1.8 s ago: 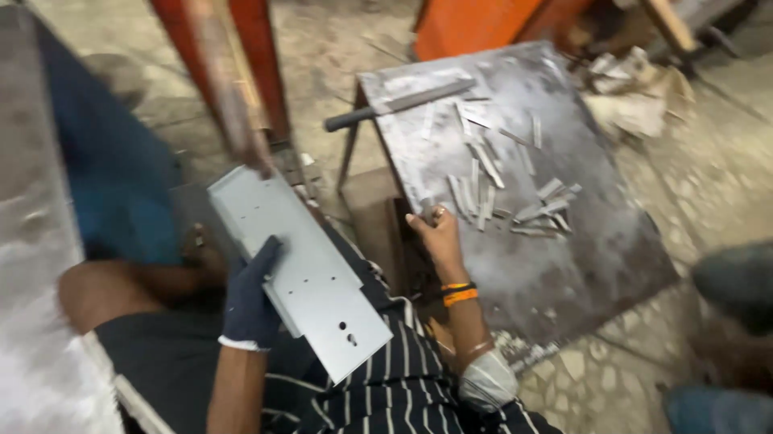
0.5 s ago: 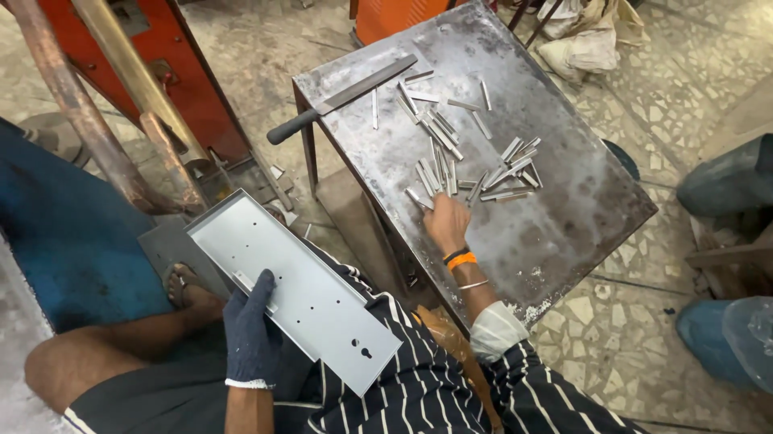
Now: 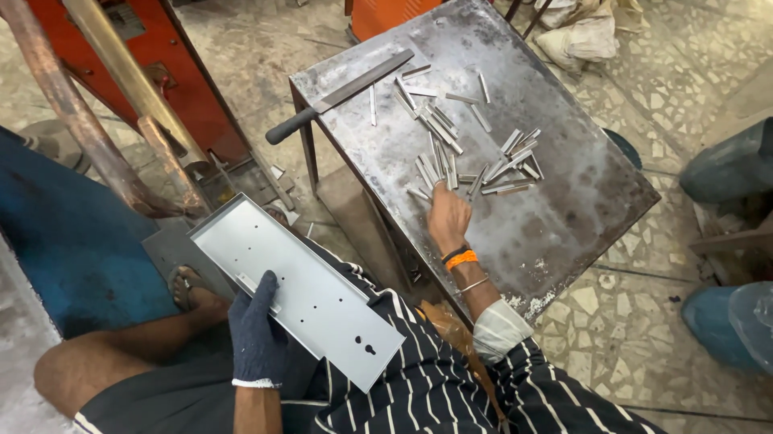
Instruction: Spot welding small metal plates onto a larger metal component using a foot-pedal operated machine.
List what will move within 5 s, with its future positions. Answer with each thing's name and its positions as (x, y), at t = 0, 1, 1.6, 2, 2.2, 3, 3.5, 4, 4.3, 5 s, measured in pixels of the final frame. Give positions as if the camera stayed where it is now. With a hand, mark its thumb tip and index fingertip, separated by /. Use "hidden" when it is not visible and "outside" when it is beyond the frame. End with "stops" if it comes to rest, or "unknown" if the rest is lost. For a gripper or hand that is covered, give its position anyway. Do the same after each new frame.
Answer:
grey sheet metal panel: (297, 291) (266, 267) (278, 277) (272, 278) (269, 280) (197, 281) (198, 267) (210, 273) (214, 270) (157, 221)
flat metal spacer piece: (397, 215) (307, 265) (284, 269) (276, 286) (268, 277) (243, 251) (255, 234) (259, 231) (262, 228) (246, 208)
small narrow metal strip: hidden (269, 271) (264, 286) (257, 290) (269, 278) (208, 241) (217, 212) (225, 215) (233, 210) (176, 158)
left hand: (273, 286)/(276, 272) (279, 285)/(279, 271) (289, 286)/(289, 276) (282, 289)/(284, 280) (282, 290)/(286, 285) (225, 296)/(214, 282) (206, 267)/(200, 254) (204, 264)/(201, 250) (207, 254)/(203, 240) (149, 199)/(146, 181)
right hand: (436, 206)/(441, 196) (298, 276)/(297, 261) (285, 272)/(292, 259) (286, 292)/(276, 281) (293, 285)/(274, 270) (248, 262)/(214, 227) (242, 234)/(231, 203) (242, 232)/(236, 208) (246, 229)/(243, 201) (240, 213)/(219, 171)

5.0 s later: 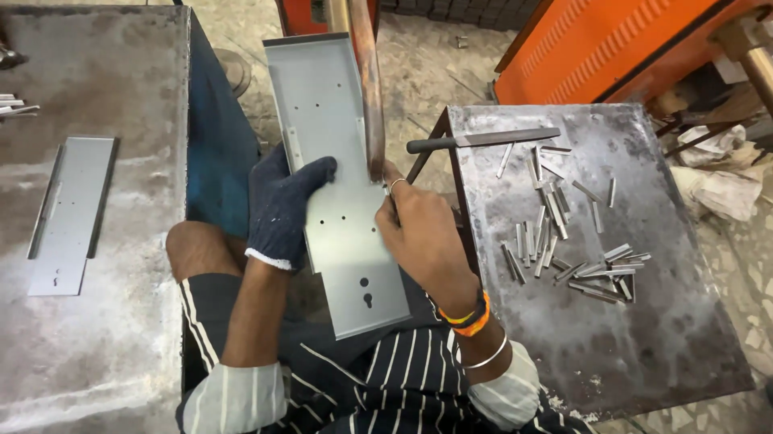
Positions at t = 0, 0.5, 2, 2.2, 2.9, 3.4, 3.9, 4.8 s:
grey sheet metal panel: (336, 187) (337, 191) (274, 271) (198, 291) outside outside stops
grey sheet metal panel: hidden hidden outside outside outside outside (21, 247) (97, 290)
flat metal spacer piece: (391, 205) hidden (321, 238) (253, 288) (212, 381) (193, 329) (213, 319) (197, 321)
small narrow metal strip: (362, 142) (366, 144) (305, 223) (218, 245) hidden hidden hidden hidden
left hand: (329, 165)/(329, 149) (330, 168)/(330, 151) (267, 271)/(262, 253) (195, 291)/(187, 284) outside (124, 288)/(81, 275) (117, 234)/(52, 221) (158, 279)/(64, 263)
right hand: (386, 207)/(386, 166) (386, 211)/(397, 202) (302, 236)/(331, 237) (259, 298)/(290, 300) (224, 379)/(224, 379) (190, 348)/(194, 331) (210, 332)/(217, 316) (195, 335)/(203, 319)

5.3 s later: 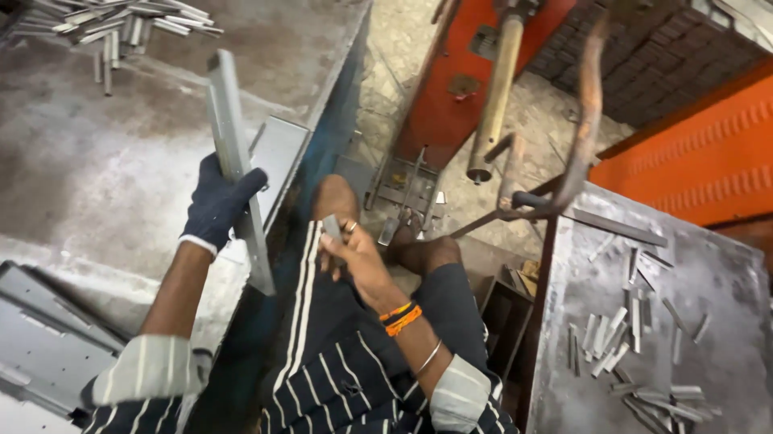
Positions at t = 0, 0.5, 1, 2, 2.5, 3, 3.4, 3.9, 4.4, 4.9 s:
grey sheet metal panel: (239, 169) (354, 230) (406, 265) (433, 275) (432, 266) (436, 266) (445, 274) (455, 260) (494, 256) (489, 252)
flat metal spacer piece: (332, 229) (389, 223) (468, 247) (515, 292) (446, 297) (450, 272) (481, 276) (491, 270) (517, 249) (507, 244)
small narrow metal strip: hidden (573, 334) (573, 334) (497, 269) (445, 267) (444, 261) (476, 257) (488, 244) (516, 221) (508, 224)
left hand: (263, 177)/(230, 156) (340, 210)/(340, 207) (388, 240)/(393, 236) (412, 262)/(412, 254) (421, 268)/(422, 261) (427, 270)/(428, 261) (427, 270)/(428, 264) (445, 283)/(431, 248) (473, 247)/(467, 220) (472, 245)/(466, 222)
right hand: (327, 239)/(327, 232) (373, 229)/(375, 214) (458, 249)/(459, 250) (505, 287)/(515, 290) (435, 298)/(448, 286) (448, 278)/(452, 264) (475, 274)/(495, 266) (484, 263)/(496, 248) (511, 240)/(515, 234) (505, 239)/(511, 250)

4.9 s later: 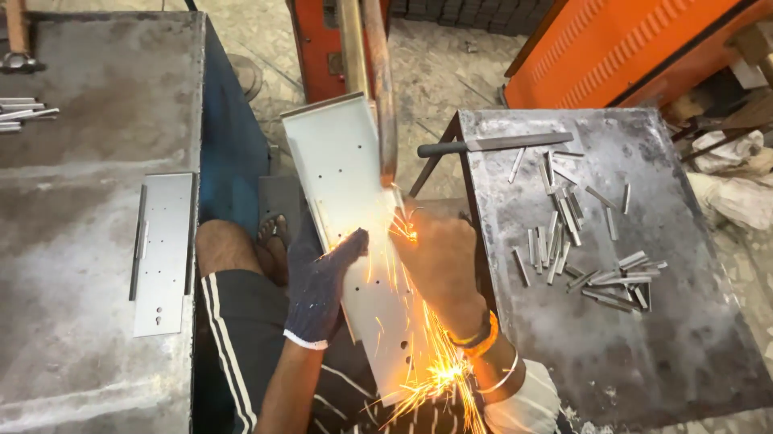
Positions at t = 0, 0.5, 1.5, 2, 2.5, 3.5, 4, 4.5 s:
grey sheet metal panel: (358, 241) (346, 192) (345, 204) (348, 191) (346, 184) (110, 391) outside outside
grey sheet metal panel: (162, 253) (162, 253) (162, 253) (162, 253) (162, 253) (162, 253) (162, 253) (163, 229)
flat metal spacer piece: (400, 217) (402, 213) (401, 236) (407, 232) (402, 222) (181, 362) (207, 348) (242, 301)
small narrow metal strip: (390, 199) (374, 146) (376, 175) (378, 162) (378, 156) hidden hidden hidden
left hand: (360, 235)/(351, 213) (343, 176)/(334, 151) (334, 197)/(329, 168) (338, 185)/(334, 155) (339, 175)/(338, 154) (116, 384)/(100, 381) outside (199, 248)/(128, 236)
right hand: (394, 214)/(407, 220) (397, 223)/(402, 182) (395, 236)/(408, 232) (394, 228)/(396, 187) (393, 223)/(398, 184) (195, 370)/(220, 362) (212, 351)/(224, 352) (240, 298)/(243, 303)

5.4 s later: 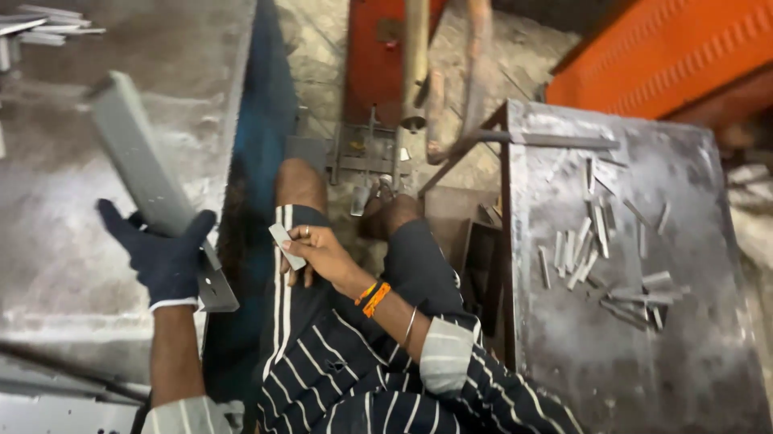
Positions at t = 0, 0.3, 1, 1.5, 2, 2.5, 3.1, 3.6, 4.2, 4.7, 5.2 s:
grey sheet metal panel: (163, 193) (238, 183) (376, 251) (374, 234) (366, 235) (365, 230) (375, 225) (384, 224) (403, 221) (409, 227) (397, 164)
flat metal spacer piece: (286, 246) (373, 218) (538, 270) (394, 262) (395, 238) (387, 235) (423, 221) (440, 226) (455, 201) (457, 207) (451, 196)
small narrow metal strip: (543, 268) (543, 268) (537, 259) (396, 242) (397, 244) (386, 230) (418, 198) (439, 199) (450, 184) (452, 187) (441, 124)
left hand: (211, 222)/(102, 205) (259, 211)/(213, 178) (366, 239)/(366, 228) (376, 248)/(372, 238) (369, 249)/(363, 235) (371, 245)/(366, 235) (372, 233)/(369, 223) (382, 230)/(381, 219) (404, 213)/(398, 189) (408, 220)/(405, 198) (393, 146)/(393, 130)
right hand: (288, 242)/(284, 245) (372, 216)/(367, 218) (534, 273)/(546, 272) (398, 270)/(404, 253) (398, 245)/(403, 239) (399, 246)/(403, 233) (417, 224)/(425, 206) (432, 217)/(443, 204) (444, 192)/(449, 198) (449, 202)/(459, 220) (446, 205)/(457, 165)

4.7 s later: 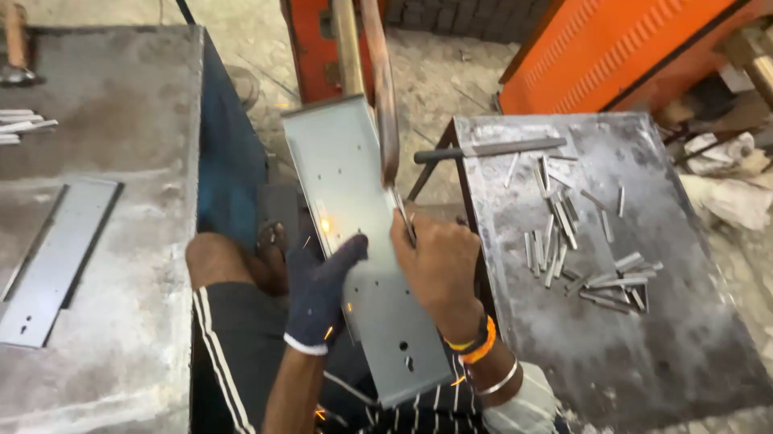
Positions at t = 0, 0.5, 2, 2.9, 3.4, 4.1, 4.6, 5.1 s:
grey sheet metal panel: (362, 247) (340, 190) (179, 335) outside outside outside hidden hidden
grey sheet metal panel: (58, 260) (58, 260) (58, 260) (58, 260) (58, 255) (164, 322) (206, 274) (358, 279)
flat metal spacer piece: (405, 219) (395, 210) (204, 338) (194, 322) (180, 335) (189, 333) (299, 267) (472, 241)
small narrow metal strip: (390, 203) (365, 148) hidden hidden hidden hidden hidden hidden
left hand: (358, 241)/(353, 220) (331, 174)/(329, 159) (164, 342)/(130, 332) (103, 347)/(68, 341) (149, 267)/(80, 255) (162, 312)/(117, 307) (186, 268)/(188, 260) (341, 262)/(342, 252)
right hand: (395, 216)/(409, 231) (392, 220)/(395, 180) (212, 359)/(239, 353) (191, 323)/(194, 326) (179, 335)/(181, 337) (187, 333)/(188, 336) (302, 268)/(295, 265) (456, 242)/(465, 242)

